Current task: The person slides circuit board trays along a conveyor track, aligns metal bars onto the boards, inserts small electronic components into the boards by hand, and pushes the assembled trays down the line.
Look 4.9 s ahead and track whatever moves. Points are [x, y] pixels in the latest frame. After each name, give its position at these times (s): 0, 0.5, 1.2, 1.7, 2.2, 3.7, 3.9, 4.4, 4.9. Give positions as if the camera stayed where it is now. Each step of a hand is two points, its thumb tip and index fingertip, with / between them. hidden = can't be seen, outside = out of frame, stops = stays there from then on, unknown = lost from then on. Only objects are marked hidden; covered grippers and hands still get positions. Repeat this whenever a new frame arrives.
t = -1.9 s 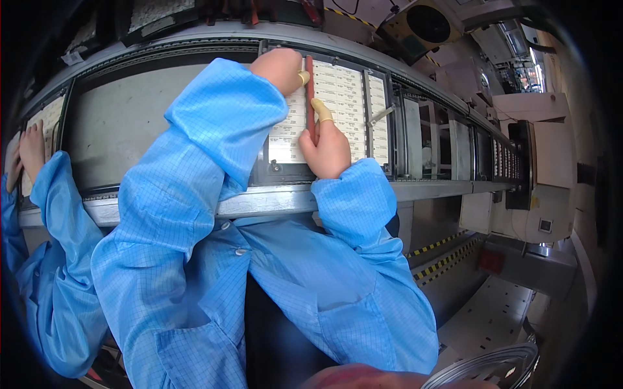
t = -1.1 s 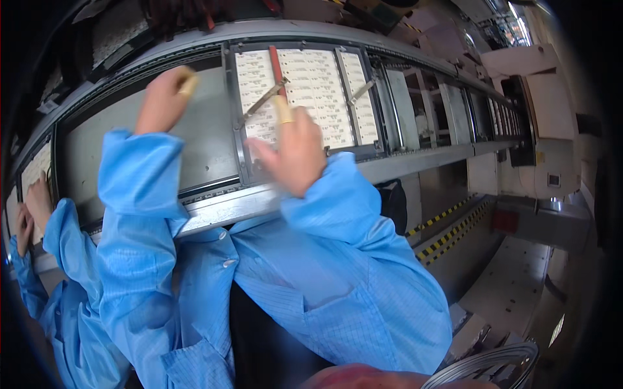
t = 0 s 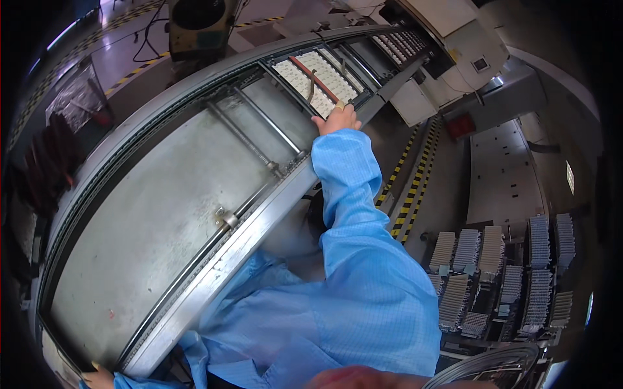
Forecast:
black tray with cream circuit board: [317, 82] [328, 73] [342, 61] [355, 53] [358, 51] hidden hidden hidden hidden
right hand: [316, 119]/[338, 105] [327, 105]/[332, 102] [339, 95]/[346, 90] [354, 83]/[360, 79] [322, 73]/[322, 72] [96, 263]/[91, 259] [102, 249]/[100, 243] [122, 261]/[116, 255] [125, 267]/[120, 263]

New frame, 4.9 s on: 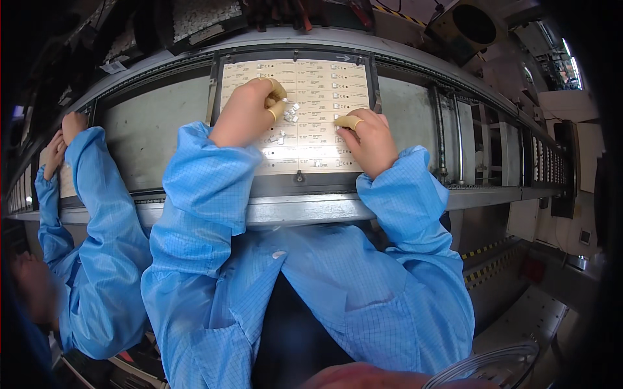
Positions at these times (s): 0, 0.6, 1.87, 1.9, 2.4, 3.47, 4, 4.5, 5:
small white connector: hidden [261, 78] [260, 107] [261, 107] [262, 107] [262, 107] [262, 107] hidden hidden
left hand: [281, 108]/[280, 98] [259, 84]/[254, 76] [253, 135]/[261, 127] [253, 135]/[261, 127] [271, 148]/[275, 136] [247, 143]/[251, 133] [254, 152]/[257, 140] [258, 150]/[262, 139] [265, 153]/[266, 141]
right hand: [340, 132]/[339, 125] [314, 112]/[309, 103] [350, 130]/[346, 118] [351, 131]/[347, 120] [347, 144]/[346, 136] [350, 162]/[346, 153] [354, 159]/[357, 148] stops

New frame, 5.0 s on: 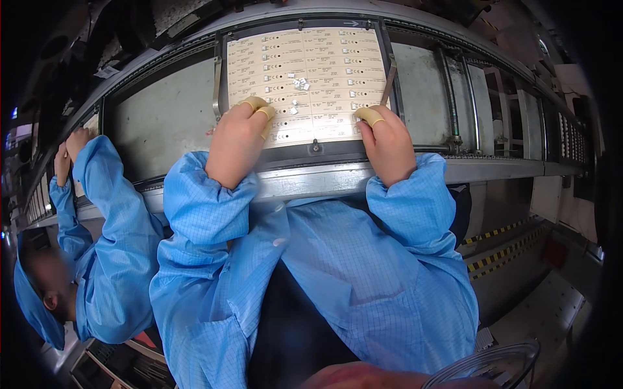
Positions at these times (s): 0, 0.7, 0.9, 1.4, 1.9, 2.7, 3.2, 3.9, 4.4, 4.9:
small white connector: hidden hidden hidden [364, 111] [385, 124] [369, 128] hidden hidden hidden hidden
left hand: [270, 123]/[271, 111] [289, 123]/[292, 111] [274, 129]/[277, 117] [272, 130]/[275, 120] [278, 129]/[281, 119] [296, 79]/[306, 66] [287, 103]/[291, 89] [281, 141]/[287, 129] [287, 149]/[295, 134] [219, 51]/[218, 55]
right hand: [362, 123]/[361, 113] [339, 116]/[333, 101] [310, 108]/[301, 96] [363, 115]/[362, 105] [387, 129]/[386, 117] [378, 137]/[372, 126] [371, 131]/[370, 119] [327, 106]/[317, 92] [335, 98]/[325, 88] [341, 52]/[312, 29]

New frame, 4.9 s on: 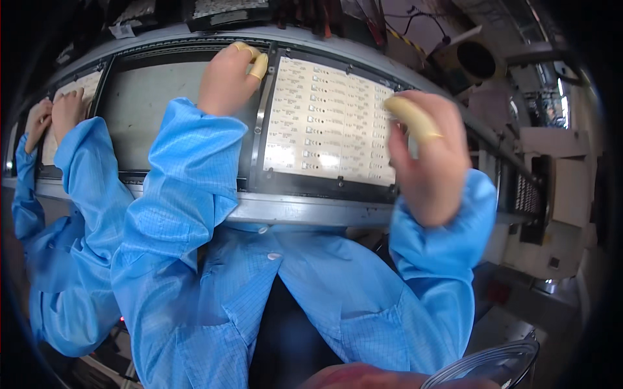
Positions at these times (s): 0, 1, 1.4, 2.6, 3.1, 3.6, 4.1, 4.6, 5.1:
red metal bar: hidden outside outside [376, 117] [372, 125] [370, 125] [367, 127] [377, 125] [377, 125]
metal swivel clamp arm: [413, 149] [413, 149] [413, 149] [413, 149] [400, 142] [390, 136] [382, 124] [387, 124] hidden
left hand: [263, 61]/[258, 64] [275, 75]/[268, 78] [282, 73]/[278, 69] [346, 105]/[370, 87] [349, 117]/[375, 99] [367, 145]/[371, 96] [368, 133]/[374, 84] [309, 26]/[290, 26] [338, 51]/[336, 67]
right hand: [396, 124]/[393, 104] outside outside [367, 143]/[377, 119] [371, 148]/[382, 127] [382, 148]/[383, 144] [379, 121]/[382, 122] [403, 113]/[402, 110] [380, 97]/[383, 80]

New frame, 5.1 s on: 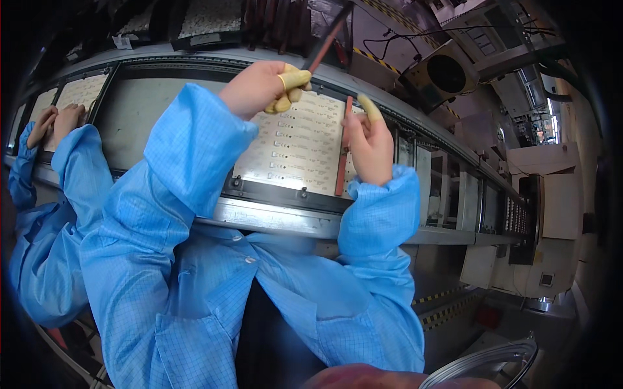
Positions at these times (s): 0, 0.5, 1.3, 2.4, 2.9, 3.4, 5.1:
black tray with cream circuit board: [302, 141] [302, 141] [302, 141] [302, 141] [315, 143] [274, 130] [94, 126]
red metal bar: [326, 44] [344, 55] [300, 127] [296, 132] [304, 131] [304, 131] hidden
left hand: [306, 73]/[305, 88] [318, 112]/[317, 121] [268, 91]/[256, 91] [251, 107]/[236, 104] [255, 139]/[253, 142] [44, 124]/[47, 117] [74, 110]/[72, 110]
right hand: [349, 115]/[354, 100] [326, 81]/[339, 67] [292, 157]/[306, 128] [286, 158]/[307, 133] [248, 169]/[272, 133] [275, 170]/[310, 160] [229, 142]/[239, 127]

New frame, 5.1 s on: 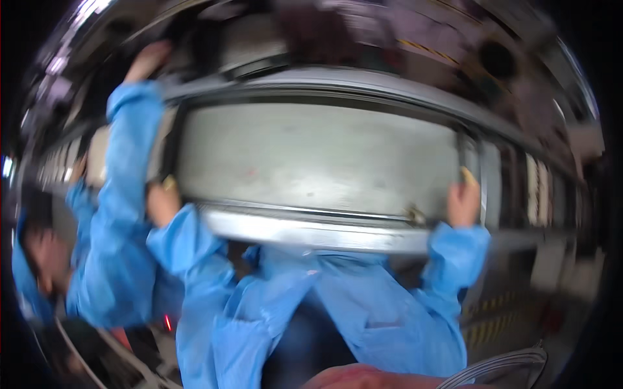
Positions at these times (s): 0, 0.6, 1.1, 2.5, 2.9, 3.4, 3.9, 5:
black tray with cream circuit board: [131, 151] [189, 159] [223, 166] stops
small white connector: hidden hidden [253, 165] [253, 165] [253, 165] [265, 178] [278, 192] [259, 218]
left hand: [146, 146]/[140, 147] [255, 206]/[236, 201] [275, 286]/[279, 268] [176, 205]/[176, 192] [187, 210]/[189, 199] [186, 208]/[188, 197] [185, 207]/[189, 198] [209, 163]/[216, 154]
right hand: [446, 175]/[453, 158] [428, 174]/[432, 158] [266, 156]/[253, 140] [275, 210]/[275, 203] [265, 203]/[266, 191] [265, 161]/[266, 152] [286, 198]/[282, 184] [269, 222]/[267, 215]

